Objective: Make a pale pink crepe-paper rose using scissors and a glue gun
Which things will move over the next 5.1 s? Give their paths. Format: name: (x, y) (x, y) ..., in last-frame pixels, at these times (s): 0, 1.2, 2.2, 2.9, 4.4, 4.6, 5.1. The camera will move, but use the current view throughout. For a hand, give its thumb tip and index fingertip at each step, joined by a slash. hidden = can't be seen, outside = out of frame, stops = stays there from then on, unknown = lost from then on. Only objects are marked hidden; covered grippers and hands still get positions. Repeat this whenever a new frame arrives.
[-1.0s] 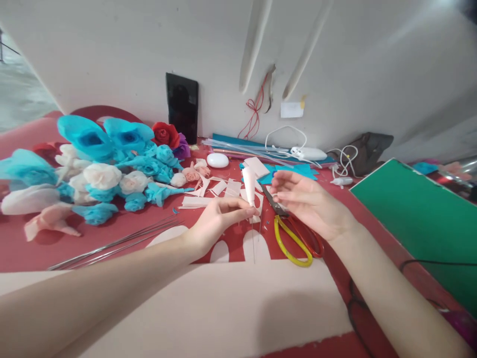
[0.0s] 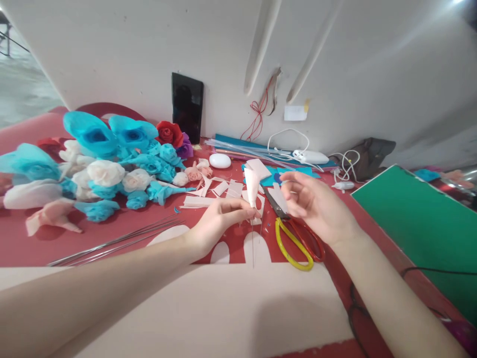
pale pink paper rose on wire stem: (252, 186) (332, 211) (258, 214) (261, 203) (259, 221) (262, 223) (276, 246)
left hand: (259, 211)/(257, 222) (282, 204)/(302, 186) (251, 264)/(256, 267) (254, 248)/(260, 260) (254, 255)/(256, 262) (254, 255)/(257, 262) (256, 259)/(250, 261)
right hand: (293, 177)/(288, 185) (296, 213)/(295, 212) (262, 223)/(267, 239) (261, 212)/(258, 219) (279, 276)/(276, 250) (281, 279)/(277, 251) (309, 296)/(285, 275)

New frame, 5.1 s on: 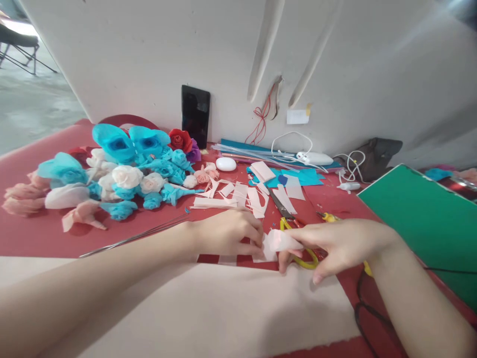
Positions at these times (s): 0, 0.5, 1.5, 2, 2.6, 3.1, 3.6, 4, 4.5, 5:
pale pink paper rose on wire stem: (280, 242) (282, 243) (286, 249) (284, 248) (283, 244) (277, 208) (301, 205) (291, 194) (279, 188) (274, 183)
pale pink crepe-paper petal: (262, 253) (262, 252) (263, 255) (261, 256) (259, 252) (259, 245) (267, 204) (268, 206) (270, 207) (269, 202)
left hand: (262, 255)/(256, 257) (260, 249)/(257, 254) (262, 244)/(267, 252) (255, 244)/(271, 249) (253, 243)/(258, 251) (257, 241)/(260, 247) (265, 202)/(280, 188) (275, 206)/(293, 201) (282, 202)/(284, 212) (288, 195)/(289, 212)
right hand: (313, 287)/(289, 269) (316, 292)/(290, 271) (323, 295)/(313, 264) (320, 294)/(312, 263) (316, 291)/(312, 259) (284, 241)/(291, 235) (288, 210)/(288, 183) (284, 206)/(267, 199) (291, 207)/(265, 184) (284, 203)/(282, 193)

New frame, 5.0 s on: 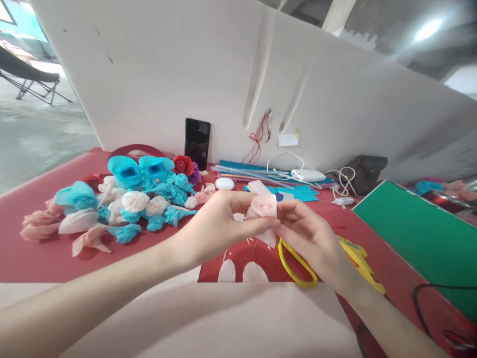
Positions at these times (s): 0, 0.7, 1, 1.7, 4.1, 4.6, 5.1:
pale pink paper rose on wire stem: (265, 207) (291, 202) (286, 207) (283, 207) (308, 193) (300, 210) (290, 206)
pale pink crepe-paper petal: (261, 224) (267, 200) (266, 194) (266, 200) (287, 193) (280, 214) (271, 208)
left hand: (275, 218)/(278, 233) (280, 214)/(276, 190) (276, 207)/(272, 219) (276, 212)/(281, 236) unknown
right hand: (274, 225)/(273, 215) (280, 219)/(286, 210) (278, 221)/(283, 213) (273, 236)/(282, 206) (297, 225)/(298, 229) (282, 236)/(281, 224) (279, 238)/(280, 227)

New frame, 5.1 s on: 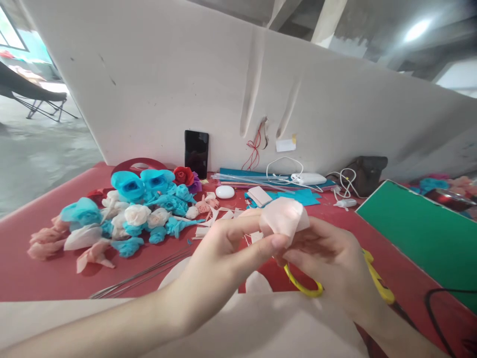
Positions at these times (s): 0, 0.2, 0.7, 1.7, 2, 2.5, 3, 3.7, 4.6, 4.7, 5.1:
pale pink paper rose on wire stem: (286, 217) (283, 213) (281, 212) (280, 213) (282, 214) (281, 212) (281, 213) (293, 203) (291, 202) (287, 201) (273, 209)
pale pink crepe-paper petal: (268, 219) (265, 215) (263, 214) (263, 214) (263, 215) (262, 214) (263, 215) (277, 201) (277, 200) (274, 200) (264, 207)
left hand: (285, 236)/(284, 259) (279, 234)/(281, 257) (281, 230)/(286, 251) (277, 230)/(294, 251) (279, 232)/(298, 246) (285, 226)/(294, 245) (279, 235)/(288, 259) (273, 233)/(280, 240) (258, 221)/(256, 241) (256, 218)/(247, 237) (270, 232)/(266, 231)
right hand: (277, 249)/(277, 238) (280, 249)/(278, 247) (278, 246)/(276, 247) (282, 241)/(276, 242) (279, 244)/(276, 245) (278, 246)/(279, 241) (281, 247)/(269, 236) (287, 227)/(279, 223) (289, 219)/(287, 226) (289, 216)/(287, 227) (277, 228)/(275, 233)

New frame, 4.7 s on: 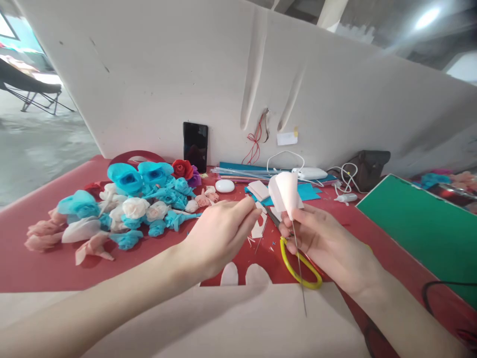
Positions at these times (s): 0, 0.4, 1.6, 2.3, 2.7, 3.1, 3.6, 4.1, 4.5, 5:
pale pink paper rose on wire stem: (288, 193) (274, 201) (274, 204) (275, 201) (286, 194) (287, 205) (282, 213) (283, 210) (281, 208) (274, 206)
pale pink crepe-paper petal: (275, 192) (265, 199) (265, 203) (266, 203) (274, 195) (271, 200) (265, 207) (264, 209) (264, 207) (260, 205)
left hand: (257, 210)/(247, 230) (271, 225)/(266, 224) (267, 223)/(271, 230) (259, 221)/(262, 233) (246, 221)/(238, 235) (247, 208)/(253, 229) (280, 235)/(282, 238) (279, 227)/(279, 235) (280, 223)/(278, 237) (276, 216)/(270, 231)
right hand: (290, 208)/(288, 219) (278, 221)/(275, 225) (276, 222)/(270, 220) (274, 217)/(270, 218) (285, 208)/(284, 215) (280, 227)/(278, 223) (272, 239)/(269, 223) (275, 234)/(270, 228) (273, 233)/(269, 227) (276, 228)/(268, 227)

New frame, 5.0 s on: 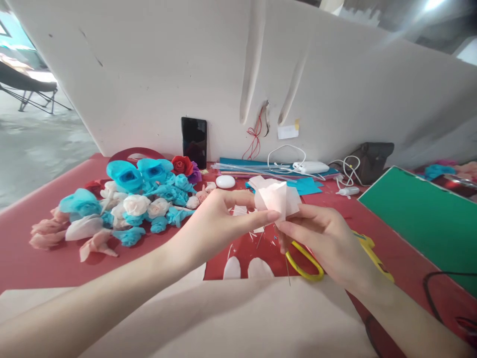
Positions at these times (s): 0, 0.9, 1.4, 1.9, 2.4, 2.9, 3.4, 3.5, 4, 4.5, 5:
pale pink paper rose on wire stem: (276, 200) (274, 200) (271, 200) (270, 201) (272, 204) (286, 224) (282, 267) (285, 274) (290, 279) (287, 259) (284, 250)
pale pink crepe-paper petal: (261, 200) (260, 199) (258, 200) (258, 203) (260, 207) (280, 238) (291, 285) (293, 290) (296, 290) (281, 268) (290, 269)
left hand: (278, 211)/(271, 225) (270, 212)/(269, 228) (272, 213)/(268, 226) (267, 218)/(259, 233) (279, 216)/(266, 232) (259, 209)/(275, 196) (287, 268)/(318, 257) (285, 267)/(313, 273) (287, 276)/(314, 282) (284, 260)/(300, 263) (276, 260)/(299, 266)
right hand: (278, 223)/(269, 221) (274, 226)/(270, 233) (272, 229)/(271, 230) (277, 229)/(268, 224) (276, 230)/(266, 224) (302, 247)/(295, 249) (308, 287)/(306, 284) (308, 288)/(308, 283) (312, 293)/(314, 286) (302, 267)/(294, 265) (299, 265)/(301, 267)

